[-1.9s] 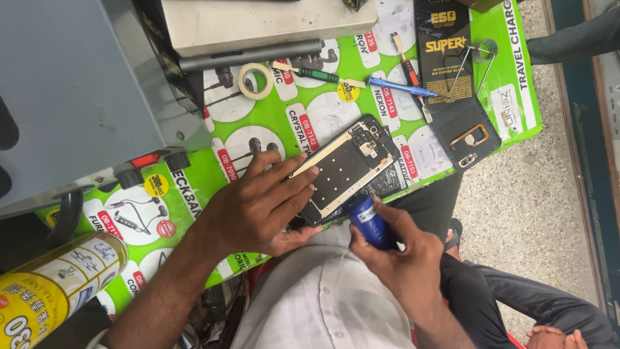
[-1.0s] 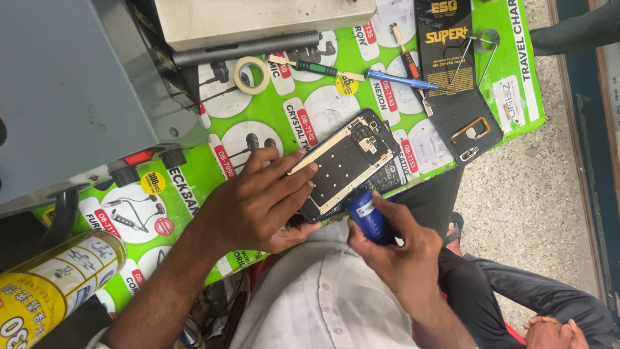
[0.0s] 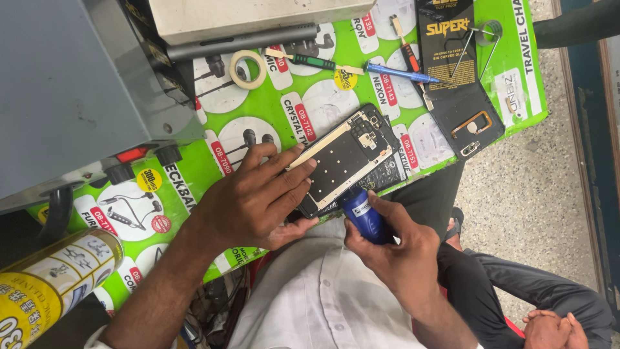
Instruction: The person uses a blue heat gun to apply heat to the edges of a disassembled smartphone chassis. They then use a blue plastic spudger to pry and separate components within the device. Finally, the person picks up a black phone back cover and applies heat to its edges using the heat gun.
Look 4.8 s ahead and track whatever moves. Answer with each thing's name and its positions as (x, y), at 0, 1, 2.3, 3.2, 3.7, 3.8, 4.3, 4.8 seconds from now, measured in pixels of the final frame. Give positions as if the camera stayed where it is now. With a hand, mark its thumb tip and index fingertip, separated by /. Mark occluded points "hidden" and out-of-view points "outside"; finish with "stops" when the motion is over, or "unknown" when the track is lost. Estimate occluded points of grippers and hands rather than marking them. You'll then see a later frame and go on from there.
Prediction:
blue cylindrical heat gun tool: (369, 219) (393, 198) (412, 210) (399, 215) (398, 211) stops
left hand: (311, 220)/(304, 185) (310, 216)/(304, 187) (326, 211)/(316, 139) (335, 207)/(330, 160) (339, 202)/(323, 163) (339, 201)/(323, 162) (341, 202)/(318, 168) (338, 205)/(327, 168)
right hand: (348, 224)/(370, 195) (375, 204)/(398, 178) (401, 214)/(420, 189) (381, 217)/(403, 191) (382, 211)/(406, 186) (380, 213)/(403, 186) (381, 211)/(407, 185) (385, 211)/(410, 186)

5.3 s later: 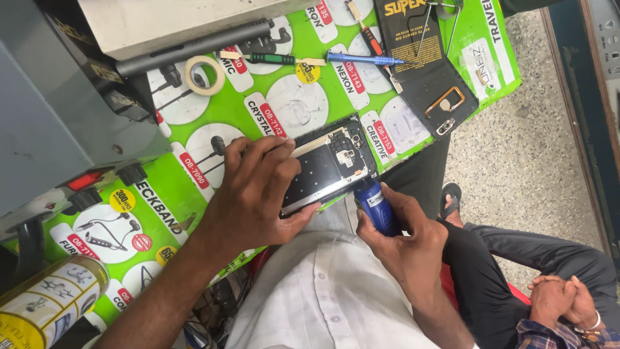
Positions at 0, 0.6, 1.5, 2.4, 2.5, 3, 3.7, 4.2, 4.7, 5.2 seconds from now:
blue cylindrical heat gun tool: (380, 210) (370, 214) (384, 204) (401, 197) (404, 201) (389, 213) (391, 209) (390, 210) (386, 215) (390, 211)
left hand: (312, 207)/(297, 165) (313, 207)/(295, 169) (313, 208)/(292, 170) (314, 208)/(291, 175) (311, 210)/(293, 172) (309, 211)/(293, 175) (304, 209)/(290, 174) (299, 206)/(288, 173) stops
right hand: (362, 212)/(386, 185) (353, 216)/(375, 187) (365, 205)/(390, 178) (385, 199)/(410, 174) (387, 201)/(409, 176) (372, 216)/(390, 189) (375, 215)/(392, 187) (375, 217)/(390, 189) (372, 224)/(384, 193) (378, 217)/(391, 191)

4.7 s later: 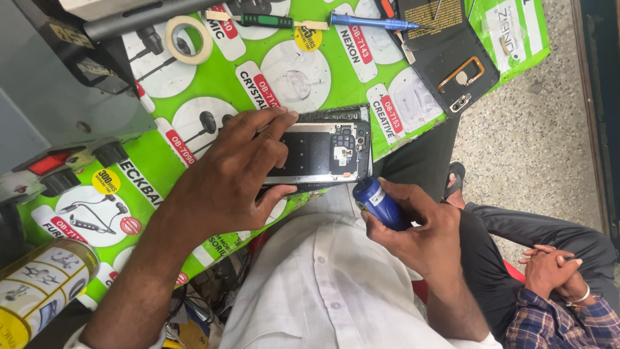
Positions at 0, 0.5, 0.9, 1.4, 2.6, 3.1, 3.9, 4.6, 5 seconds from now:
black smartphone chassis: (303, 153) (303, 155) (303, 155) (303, 156) (294, 157) (293, 157) (291, 158) (287, 160) (284, 161)
left hand: (291, 194)/(278, 159) (289, 193)/(278, 159) (288, 194)/(278, 161) (286, 194)/(289, 135) (274, 194)/(270, 161) (274, 194)/(270, 161) (271, 196)/(270, 159) (268, 195)/(278, 123) (265, 194)/(279, 119)
right hand: (369, 216)/(384, 183) (376, 208)/(392, 182) (370, 217)/(387, 185) (376, 208)/(391, 179) (369, 228)/(374, 186) (366, 225)/(374, 184) (368, 224)/(374, 181) (362, 224)/(365, 182) (361, 227)/(363, 185)

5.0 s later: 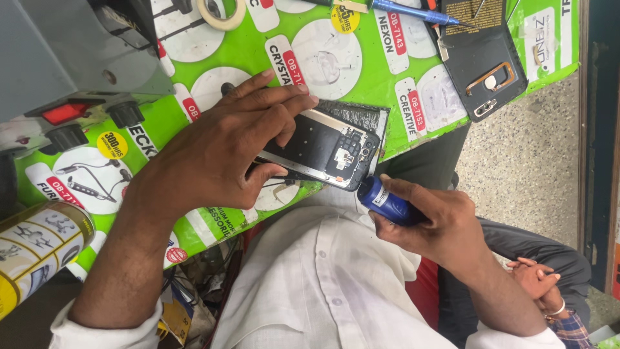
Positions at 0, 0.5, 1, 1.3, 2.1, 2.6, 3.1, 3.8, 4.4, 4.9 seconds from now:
left hand: (285, 177)/(315, 97) (283, 174)/(313, 97) (281, 173)/(310, 99) (281, 175)/(310, 98) (278, 176)/(312, 100) (276, 176)/(310, 103) (277, 174)/(307, 114) (273, 177)/(302, 122) (272, 176)/(307, 109) (275, 176)/(304, 117)
right hand: (377, 221)/(384, 179) (373, 221)/(380, 182) (369, 219)/(380, 180) (373, 216)/(384, 178) (374, 217)/(384, 176) (376, 213)/(386, 175) (378, 208)/(389, 171) (377, 207)/(391, 168) (377, 215)/(385, 173) (376, 210)/(385, 172)

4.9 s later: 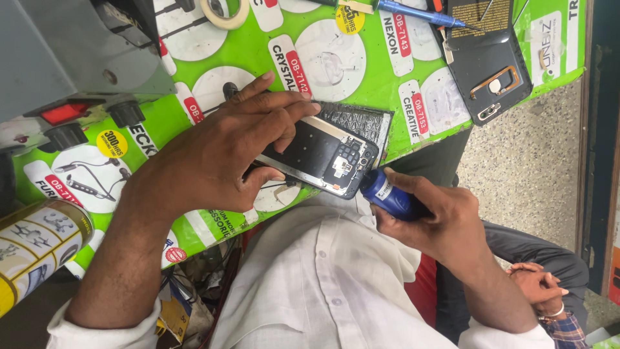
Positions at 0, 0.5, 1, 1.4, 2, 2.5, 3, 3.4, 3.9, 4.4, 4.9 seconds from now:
blue cylindrical heat gun tool: (396, 198) (396, 200) (400, 195) (398, 201) (401, 198) (396, 202) (396, 201) (394, 203) (400, 197) (393, 202) (389, 210)
left hand: (278, 177)/(309, 118) (275, 176)/(315, 109) (271, 176)/(268, 152) (271, 175)/(268, 150) (270, 178)/(271, 148) (267, 175)/(270, 152) stops
right hand: (379, 214)/(389, 175) (379, 216)/(388, 177) (381, 214)/(394, 175) (378, 219)/(390, 179) (384, 206)/(402, 173) (377, 214)/(392, 177) (376, 217)/(392, 177) (376, 221)/(389, 180) (383, 210)/(399, 175) (375, 216)/(386, 179) (372, 222)/(380, 187)

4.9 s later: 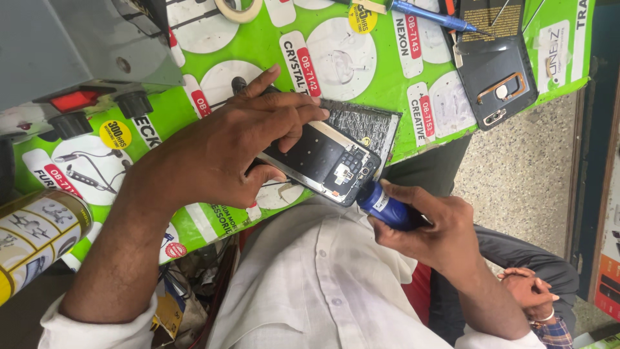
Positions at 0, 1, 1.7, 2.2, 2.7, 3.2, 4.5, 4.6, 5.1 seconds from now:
black smartphone chassis: (315, 152) (316, 152) (315, 152) (314, 154) (317, 152) (320, 143) (322, 166) (323, 166) (311, 150)
blue cylindrical heat gun tool: (393, 209) (403, 197) (403, 197) (403, 199) (410, 200) (454, 201) (360, 41) (369, 55) (354, 31)
left hand: (273, 177)/(276, 150) (271, 175)/(274, 150) (272, 173)/(274, 151) (274, 176)/(273, 151) (280, 178)/(279, 150) (284, 175)/(282, 139) (263, 180)/(261, 181) (266, 175)/(260, 181) (311, 208)/(316, 130)
right hand: (375, 221)/(385, 186) (386, 208)/(404, 172) (383, 211)/(401, 173) (386, 210)/(401, 175) (395, 215)/(411, 178) (452, 194)/(472, 185) (336, 70)/(346, 4) (403, 66)/(436, 16) (458, 51)/(464, 23)

